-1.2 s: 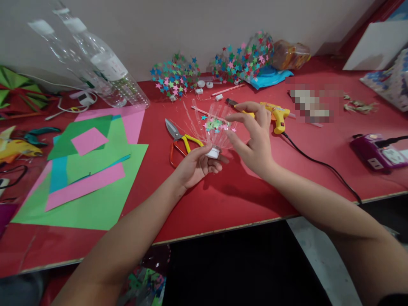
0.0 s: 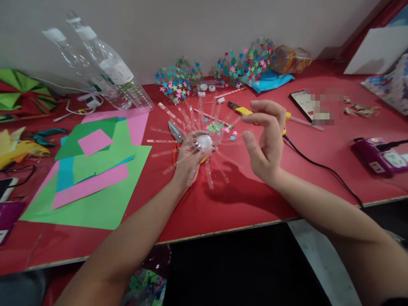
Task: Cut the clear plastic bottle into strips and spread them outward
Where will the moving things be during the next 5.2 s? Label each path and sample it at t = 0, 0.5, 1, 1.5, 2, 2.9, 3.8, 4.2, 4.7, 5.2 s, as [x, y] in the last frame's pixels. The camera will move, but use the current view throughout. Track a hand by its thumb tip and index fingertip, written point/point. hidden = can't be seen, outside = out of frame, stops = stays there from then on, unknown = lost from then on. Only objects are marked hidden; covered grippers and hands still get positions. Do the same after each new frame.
clear plastic bottle top cut into strips: [204, 143] [199, 140] [194, 136] [190, 136] [190, 139] [192, 137] [203, 146] stops
left hand: [214, 148]/[205, 135] [209, 144]/[200, 132] [203, 141]/[195, 132] [200, 136]/[191, 132] [200, 139]/[191, 134] [200, 144]/[186, 134] [213, 154]/[197, 141] [215, 155]/[199, 142] [215, 156]/[202, 142] [215, 153]/[208, 141]
right hand: [245, 133]/[241, 122] [241, 128]/[238, 125] [237, 131]/[238, 120] [224, 139]/[222, 136] [220, 142]/[219, 141] [248, 130]/[240, 131] [220, 153]/[215, 145] [216, 157]/[215, 156] [217, 156]/[213, 157] [214, 157]/[212, 160]

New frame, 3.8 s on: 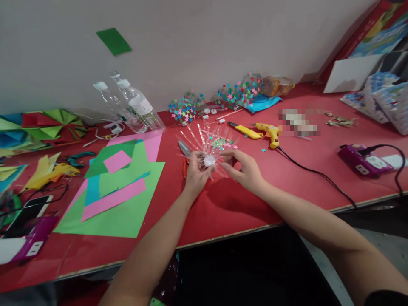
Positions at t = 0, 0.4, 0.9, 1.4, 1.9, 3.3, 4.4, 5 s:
left hand: [218, 166]/[204, 156] [220, 166]/[205, 156] [220, 167]/[208, 156] [219, 165]/[213, 155] [220, 166]/[212, 155] [213, 165]/[211, 156] [216, 164]/[216, 159] [216, 166]/[212, 157]
right hand: [223, 164]/[219, 158] [221, 167]/[220, 166] [221, 166]/[218, 168] [219, 167]/[217, 170] [222, 164]/[220, 165] [225, 161]/[220, 160] [219, 168]/[219, 171] [220, 167]/[220, 168]

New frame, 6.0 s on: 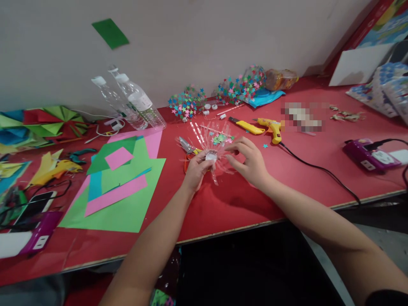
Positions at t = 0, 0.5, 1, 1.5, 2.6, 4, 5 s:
right hand: [227, 154]/[224, 154] [223, 161]/[221, 163] [220, 166]/[221, 169] [222, 163]/[221, 163] [227, 154]/[223, 153] [223, 160]/[223, 162] [221, 164]/[220, 163]

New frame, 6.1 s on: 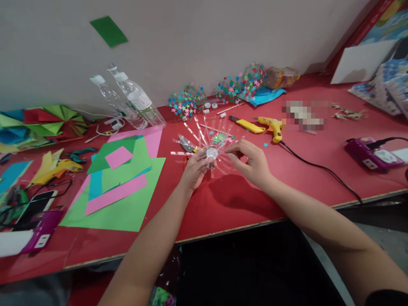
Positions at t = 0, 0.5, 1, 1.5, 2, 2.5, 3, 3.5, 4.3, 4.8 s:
right hand: [230, 153]/[225, 156] [228, 155]/[223, 153] [227, 156]/[225, 152] [225, 160]/[223, 162] [223, 161]/[221, 165] [224, 159]/[222, 163] [233, 159]/[226, 158] [221, 174]/[222, 167] [229, 166]/[227, 162] [230, 157]/[228, 161]

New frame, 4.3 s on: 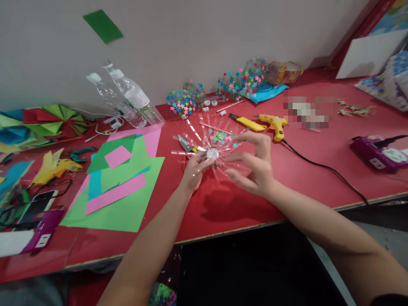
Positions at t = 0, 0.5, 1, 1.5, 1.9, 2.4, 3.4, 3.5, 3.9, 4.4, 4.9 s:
left hand: [216, 159]/[215, 148] [208, 155]/[208, 147] [213, 156]/[210, 150] [213, 157]/[212, 152] [216, 159]/[214, 151] [217, 158]/[214, 152] [215, 159]/[213, 153] [215, 159]/[212, 153] [213, 157]/[210, 149] [213, 157]/[213, 151] [217, 159]/[216, 153]
right hand: [228, 167]/[226, 163] [229, 157]/[227, 161] [232, 161]/[225, 161] [228, 157]/[219, 157] [226, 155]/[222, 155] [221, 162]/[218, 163] [222, 161]/[220, 161] [225, 162]/[221, 161] [235, 150]/[228, 154] [229, 153]/[223, 154] [230, 153]/[222, 154]

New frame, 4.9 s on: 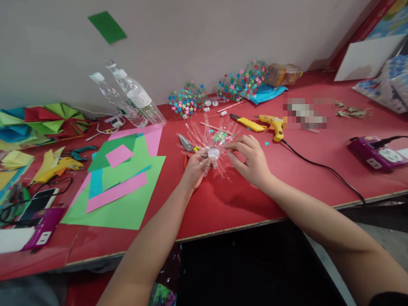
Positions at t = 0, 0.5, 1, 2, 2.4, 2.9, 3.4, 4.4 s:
right hand: [231, 151]/[223, 152] [227, 153]/[230, 157] [233, 151]/[234, 143] [226, 156]/[226, 159] [225, 159]/[223, 161] [225, 161]/[222, 164] [225, 161]/[222, 164] [239, 150]/[235, 158]

